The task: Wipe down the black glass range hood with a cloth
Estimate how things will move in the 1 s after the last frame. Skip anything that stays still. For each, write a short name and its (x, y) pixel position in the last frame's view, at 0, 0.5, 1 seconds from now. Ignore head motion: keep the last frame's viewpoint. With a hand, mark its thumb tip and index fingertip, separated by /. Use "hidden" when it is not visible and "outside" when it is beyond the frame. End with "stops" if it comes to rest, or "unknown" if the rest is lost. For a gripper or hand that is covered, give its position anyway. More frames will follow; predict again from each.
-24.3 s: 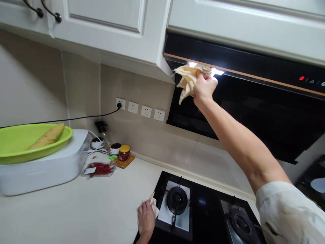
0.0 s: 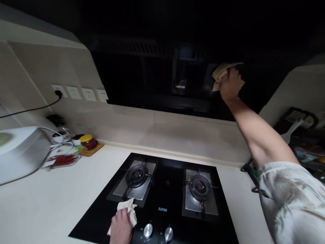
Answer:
beige cleaning cloth: (224, 74) (194, 64) (173, 73)
right hand: (227, 77)/(223, 74) (201, 62)/(204, 60) (175, 72)/(175, 69)

